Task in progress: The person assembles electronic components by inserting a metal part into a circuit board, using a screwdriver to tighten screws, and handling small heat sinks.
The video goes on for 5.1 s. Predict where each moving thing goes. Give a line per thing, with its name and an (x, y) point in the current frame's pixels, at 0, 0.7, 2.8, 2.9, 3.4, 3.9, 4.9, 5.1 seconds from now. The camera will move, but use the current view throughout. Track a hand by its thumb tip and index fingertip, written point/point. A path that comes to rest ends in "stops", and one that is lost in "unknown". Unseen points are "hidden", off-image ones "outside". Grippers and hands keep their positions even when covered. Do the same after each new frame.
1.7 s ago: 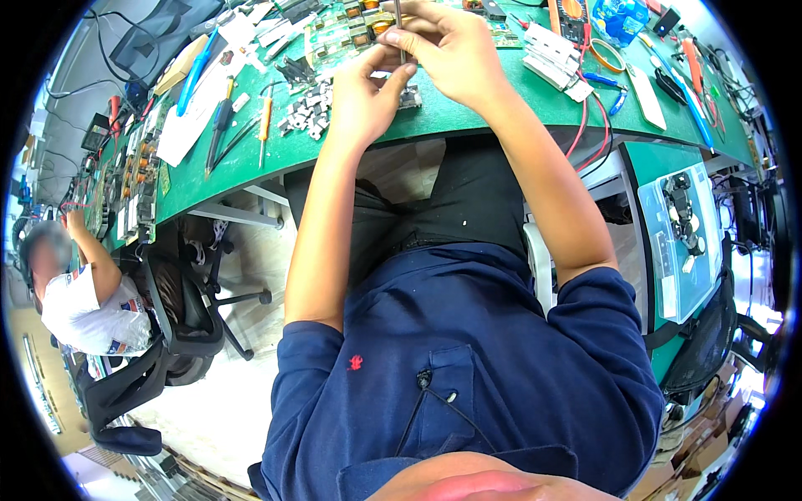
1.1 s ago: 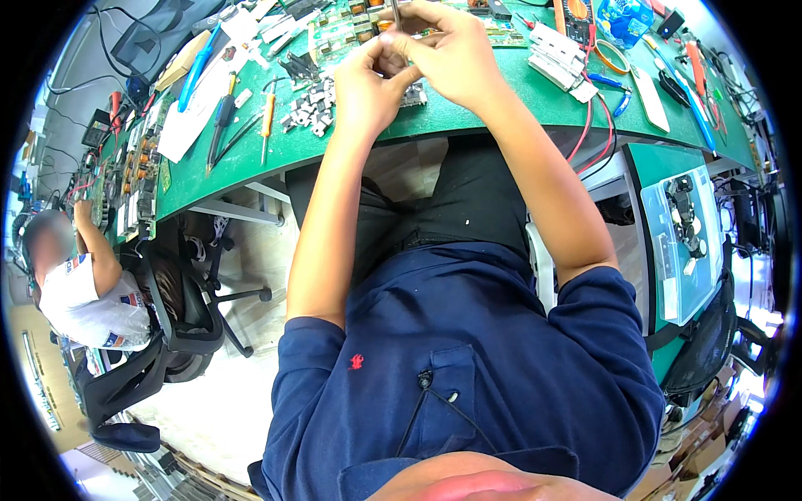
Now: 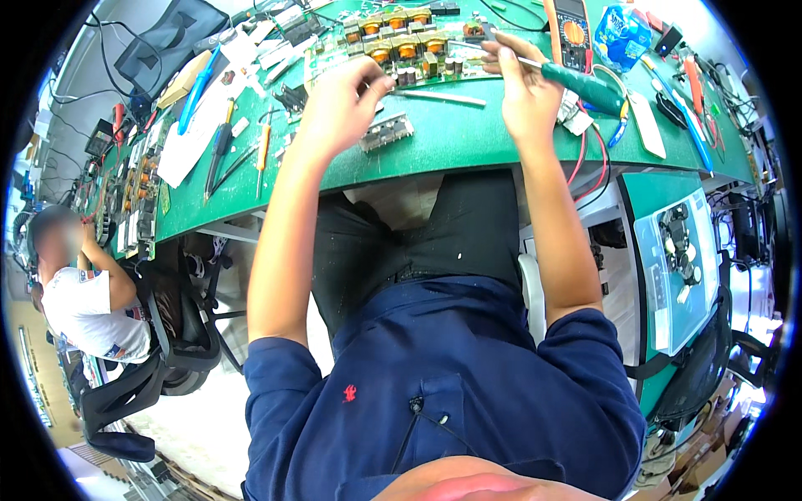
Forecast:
green-handled screwdriver: (564, 78) (528, 100) (432, 113) stops
aluminium heat sink: (386, 132) (384, 132) (362, 160) (360, 161) (360, 167) stops
left hand: (388, 82)/(378, 81) (393, 135)/(382, 108) (364, 175)/(357, 154) (362, 176)/(355, 157) (374, 182)/(365, 162) (379, 174)/(366, 158) (370, 174)/(365, 162) (369, 178)/(366, 162)
right hand: (501, 49)/(492, 34) (489, 59)/(482, 43) (381, 174)/(371, 149) (381, 175)/(371, 150) (397, 163)/(373, 147) (396, 157)/(372, 140) (391, 167)/(367, 151) (391, 174)/(369, 152)

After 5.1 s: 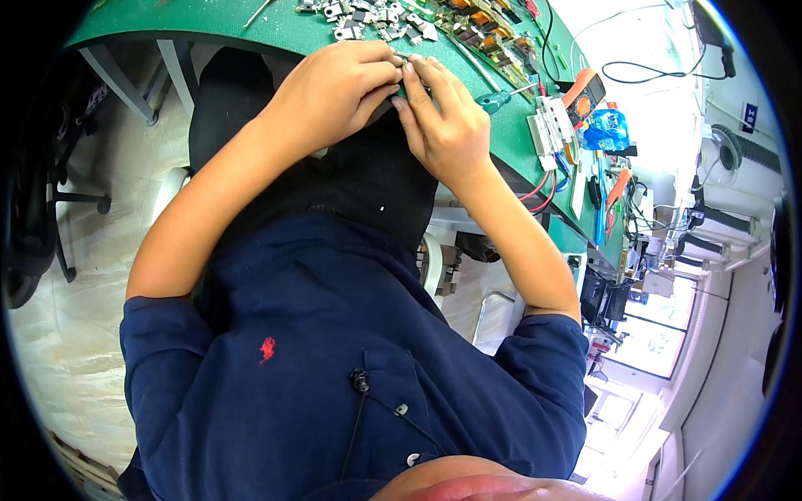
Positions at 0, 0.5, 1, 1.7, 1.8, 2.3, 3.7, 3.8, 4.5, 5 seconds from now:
aluminium heat sink: (401, 73) (404, 76) (412, 73) (406, 77) (407, 76) (403, 87) (412, 85) (415, 86) (413, 90) (409, 97)
left hand: (381, 90)/(393, 74) (383, 87)/(390, 73) (391, 88)/(399, 65) (391, 82)/(397, 56) (392, 81)/(400, 54) (385, 89)/(400, 63) (390, 84)/(403, 58) (391, 85)/(404, 59) (385, 89)/(399, 65) (380, 90)/(397, 73)
right hand: (400, 101)/(407, 67) (400, 103)/(407, 70) (421, 87)/(420, 63) (423, 86)/(425, 77) (421, 84)/(424, 76) (413, 88)/(419, 82) (416, 63)/(419, 65) (420, 64)/(421, 66) (419, 72)/(419, 69) (424, 74)/(423, 70)

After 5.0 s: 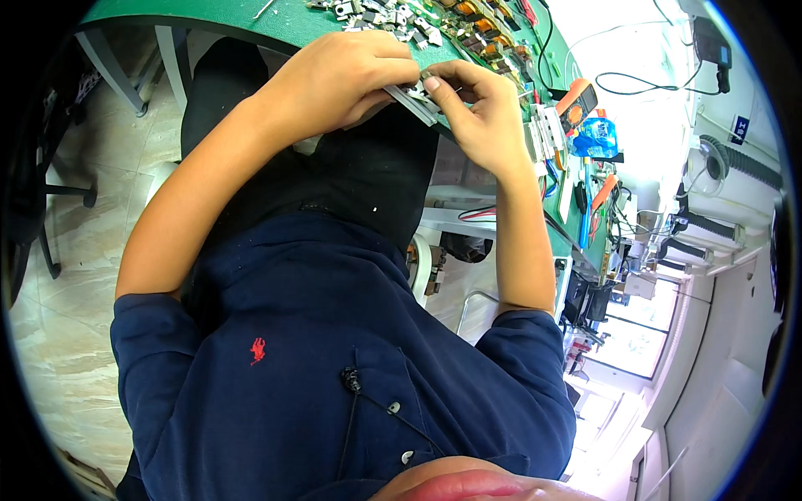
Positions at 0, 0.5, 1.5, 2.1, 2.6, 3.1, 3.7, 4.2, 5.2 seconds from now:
aluminium heat sink: (412, 101) (417, 92) (403, 77) (399, 79) (397, 78) (403, 78) (407, 90) stops
small black transistor pair: (424, 88) (449, 62) (427, 52) hidden hidden hidden hidden hidden hidden
left hand: (383, 93)/(403, 77) (382, 86)/(405, 69) (381, 76)/(394, 48) (381, 75)/(379, 44) (382, 74)/(382, 45) (382, 73)/(384, 45) stops
right hand: (428, 80)/(427, 75) (458, 56)/(451, 51) (438, 54)/(432, 38) (394, 61)/(396, 53) (399, 54)/(402, 49) (399, 53)/(403, 49) (411, 67)/(401, 64) (409, 65)/(400, 61) (407, 66)/(402, 53)

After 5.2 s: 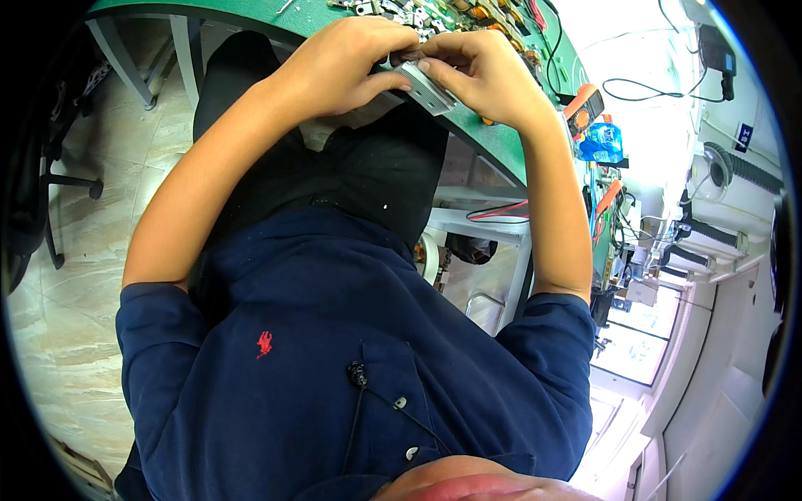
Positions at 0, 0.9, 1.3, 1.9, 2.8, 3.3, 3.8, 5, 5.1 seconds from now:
aluminium heat sink: (424, 88) (423, 87) (422, 87) (423, 70) (435, 85) (438, 93) stops
small black transistor pair: hidden hidden hidden (440, 32) (476, 25) (441, 20) hidden hidden hidden
left hand: (400, 77)/(406, 49) (401, 77)/(407, 50) (405, 83)/(409, 57) (406, 70)/(410, 49) (410, 85)/(415, 67) (409, 94)/(416, 81) (413, 96)/(417, 82) (408, 93)/(415, 79) (406, 93)/(413, 80)
right hand: (423, 66)/(418, 54) (419, 62)/(422, 58) (416, 54)/(420, 51) (455, 26)/(448, 29) (486, 20)/(479, 17) (450, 12)/(453, 11) (431, 19)/(436, 19) outside (461, 18)/(462, 8)

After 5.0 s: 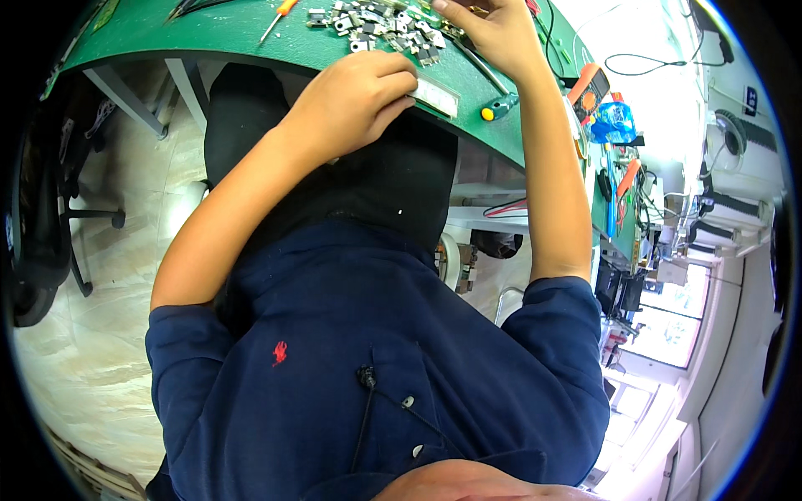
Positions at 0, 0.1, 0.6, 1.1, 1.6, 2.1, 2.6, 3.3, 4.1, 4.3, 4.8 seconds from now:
green-handled screwdriver: (505, 104) (505, 104) (505, 104) (505, 104) (505, 104) (505, 104) (505, 104) (505, 104) (505, 104) (505, 104) (541, 103)
aluminium heat sink: (431, 95) (431, 96) (450, 88) (593, 152) (568, 139) (585, 146) hidden hidden hidden hidden hidden
aluminium heat sink: hidden hidden hidden hidden hidden (554, 299) (554, 299) (608, 289) (435, 97) stops
left hand: (403, 101)/(408, 87) (402, 102)/(407, 88) (406, 104)/(420, 70) (385, 82)/(397, 59) (370, 78)/(383, 59) (361, 65)/(371, 48) (364, 64)/(374, 43) (367, 66)/(379, 46) (394, 106)/(414, 90) (392, 103)/(414, 86) (399, 106)/(413, 84)
right hand: outside (444, 18)/(445, 7) (452, 108)/(463, 73) (590, 156)/(593, 154) (571, 141)/(572, 132) (593, 163)/(600, 158) (564, 301)/(570, 301) (603, 301)/(610, 297) (458, 124)/(454, 113) (495, 127)/(513, 99) (518, 110)/(530, 84)

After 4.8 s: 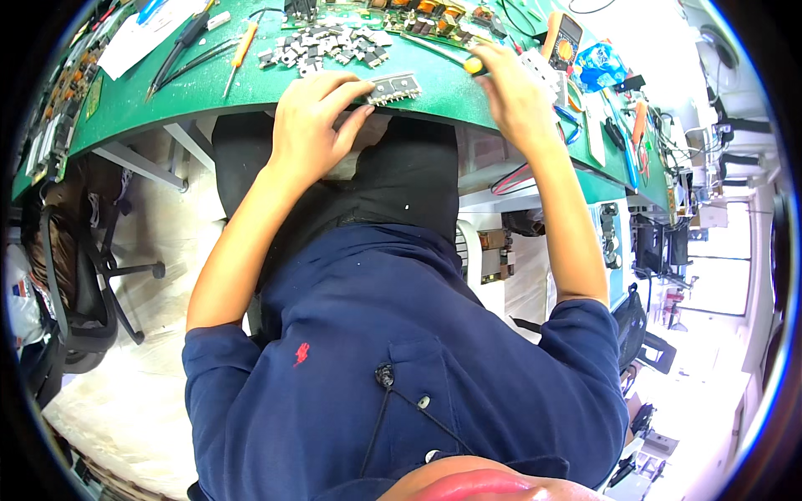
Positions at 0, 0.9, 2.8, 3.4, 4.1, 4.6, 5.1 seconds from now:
green-handled screwdriver: (482, 60) outside (529, 25) (491, 21) hidden hidden (386, 67)
right hand: (480, 77)/(477, 48) outside outside outside unknown

